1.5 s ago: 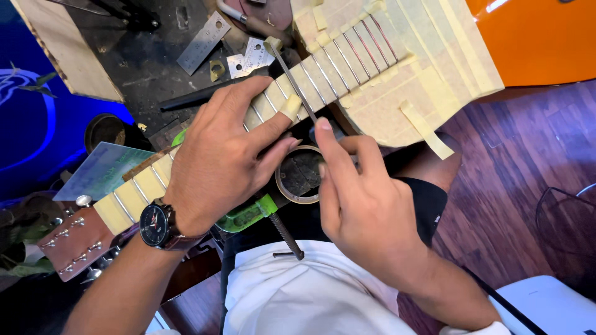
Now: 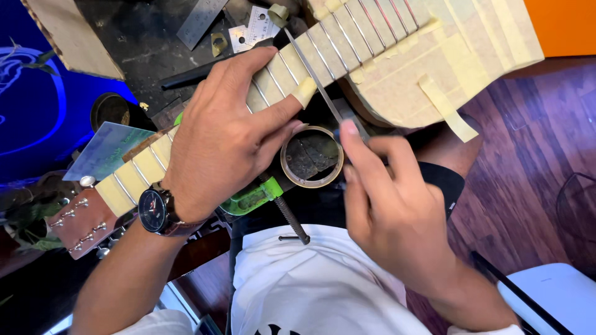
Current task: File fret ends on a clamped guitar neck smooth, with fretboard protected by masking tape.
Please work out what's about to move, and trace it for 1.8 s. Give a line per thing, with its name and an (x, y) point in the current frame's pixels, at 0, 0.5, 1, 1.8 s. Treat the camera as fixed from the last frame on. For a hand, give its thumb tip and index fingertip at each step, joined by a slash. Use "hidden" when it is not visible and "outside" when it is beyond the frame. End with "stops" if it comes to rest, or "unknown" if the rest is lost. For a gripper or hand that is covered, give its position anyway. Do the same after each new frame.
metal file with black and blue handle: (335, 114) (350, 145) (351, 147) (368, 78)
left hand: (303, 116)/(294, 102) (301, 113)/(287, 92) (299, 116)/(293, 104) (301, 118)/(289, 96)
right hand: (355, 170)/(349, 128) (366, 193)/(363, 146) (375, 201)/(352, 164) (379, 139)/(379, 96)

